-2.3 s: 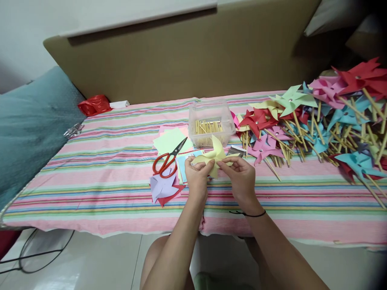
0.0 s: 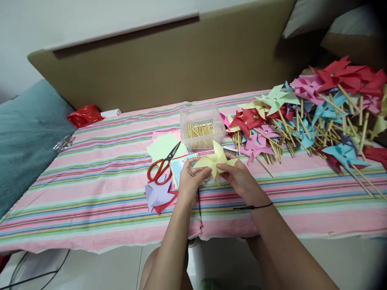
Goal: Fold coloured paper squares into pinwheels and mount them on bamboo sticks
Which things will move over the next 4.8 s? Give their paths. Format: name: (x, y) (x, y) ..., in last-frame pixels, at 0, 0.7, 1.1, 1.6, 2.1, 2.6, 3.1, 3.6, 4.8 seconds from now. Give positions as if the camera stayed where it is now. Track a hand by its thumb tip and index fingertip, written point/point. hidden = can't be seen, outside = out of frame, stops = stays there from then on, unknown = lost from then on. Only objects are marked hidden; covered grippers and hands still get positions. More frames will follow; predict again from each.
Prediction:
yellow paper pinwheel: (215, 162) (208, 174) (211, 172) (211, 172) (212, 171) (209, 170) (197, 167) (195, 166) (201, 167)
left hand: (211, 167)/(199, 160) (210, 174)/(193, 164) (210, 172)/(194, 164) (209, 173)/(193, 164) (211, 172)/(195, 163) (208, 170)/(189, 162) (196, 166)/(179, 162) (192, 167)/(177, 164) (199, 167)/(182, 163)
right hand: (217, 164)/(223, 151) (208, 174)/(217, 155) (209, 171)/(220, 152) (209, 170)/(221, 153) (210, 170)/(221, 153) (216, 165)/(222, 152) (234, 155)/(231, 158) (225, 154)/(223, 159) (238, 174)/(234, 170)

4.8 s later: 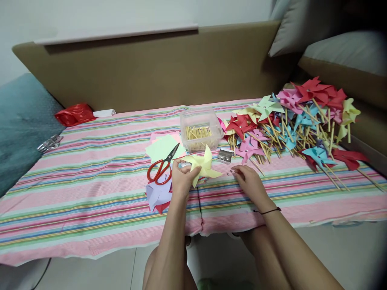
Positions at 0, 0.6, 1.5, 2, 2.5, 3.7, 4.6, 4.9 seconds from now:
yellow paper pinwheel: (203, 166) (205, 166) (209, 161) (209, 161) (207, 161) (209, 163) (211, 168) (212, 167)
small metal pin: (230, 171) (224, 160) hidden hidden hidden hidden hidden hidden
left hand: (202, 166)/(185, 162) (203, 166)/(185, 163) (209, 167)/(190, 162) (210, 167)/(191, 161) (209, 166)/(191, 161) (209, 168)/(191, 162) (210, 172)/(206, 169) (212, 172)/(207, 171)
right hand: (235, 172)/(231, 170) (226, 162)/(224, 163) (211, 168)/(211, 167) (212, 165)/(211, 167) (211, 165)/(210, 168) (211, 168)/(223, 156) (211, 169)/(223, 150) (211, 169)/(222, 151)

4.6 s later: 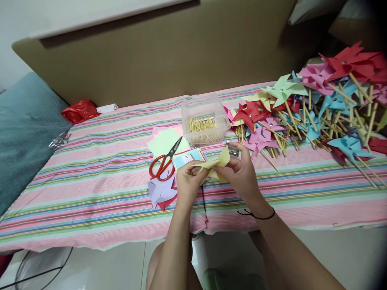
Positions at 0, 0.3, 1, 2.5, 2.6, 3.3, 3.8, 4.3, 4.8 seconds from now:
yellow paper pinwheel: (214, 164) (215, 163) (215, 163) (217, 163) (217, 163) (215, 165) (216, 168) (204, 164) (182, 159)
left hand: (213, 169)/(209, 166) (216, 169)/(210, 168) (215, 169)/(210, 167) (213, 165)/(207, 162) (213, 165)/(206, 161) (215, 168)/(202, 159) (219, 170)/(203, 160) (205, 165)/(200, 163) (181, 159)/(181, 154)
right hand: (213, 166)/(228, 144) (214, 166)/(227, 145) (214, 167)/(227, 144) (217, 164)/(232, 139) (217, 165)/(232, 140) (216, 166)/(224, 144) (214, 167)/(226, 145) (232, 155)/(237, 148) (214, 137)/(221, 133)

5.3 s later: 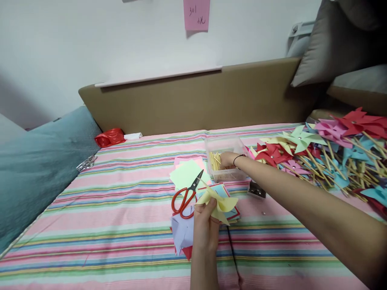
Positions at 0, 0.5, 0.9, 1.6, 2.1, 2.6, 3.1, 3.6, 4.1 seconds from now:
yellow paper pinwheel: (216, 204) (216, 207) (216, 208) (215, 206) (238, 212) (239, 217) (240, 218) (239, 216) (242, 223)
bamboo stick: hidden hidden hidden (231, 152) (253, 200) (256, 215) (253, 213) (250, 212) (253, 216)
left hand: (216, 198)/(214, 192) (214, 201)/(211, 195) (213, 202)/(211, 197) (212, 200)/(211, 195) (238, 206)/(227, 202) (243, 208)/(229, 207) (245, 209)/(228, 207) (243, 207)/(229, 205) (244, 211)/(230, 210)

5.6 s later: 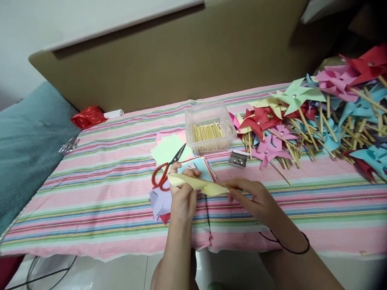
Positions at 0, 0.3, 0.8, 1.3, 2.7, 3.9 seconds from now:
yellow paper pinwheel: (197, 184) (193, 171) (198, 153) (203, 151) (206, 149) outside
bamboo stick: (223, 186) (216, 182) (214, 175) (214, 172) (214, 173) outside
small metal pin: hidden hidden (198, 154) (203, 151) (206, 149) outside
left hand: (194, 180)/(179, 167) (190, 173)/(173, 168) (188, 166)/(170, 163) (195, 168)/(182, 165) (205, 169)/(204, 177) (226, 172)/(222, 168)
right hand: (228, 190)/(218, 187) (227, 186)/(219, 182) (221, 188)/(218, 186) (222, 187)/(220, 186) (219, 191)/(217, 189) outside

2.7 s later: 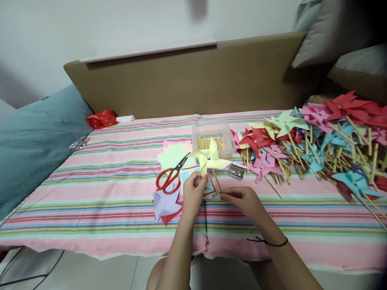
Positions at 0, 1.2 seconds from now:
yellow paper pinwheel: (209, 159) outside
bamboo stick: (216, 180) outside
small metal pin: (209, 159) outside
left hand: (210, 174)/(207, 181) (227, 178)/(224, 176)
right hand: (220, 195)/(218, 194) outside

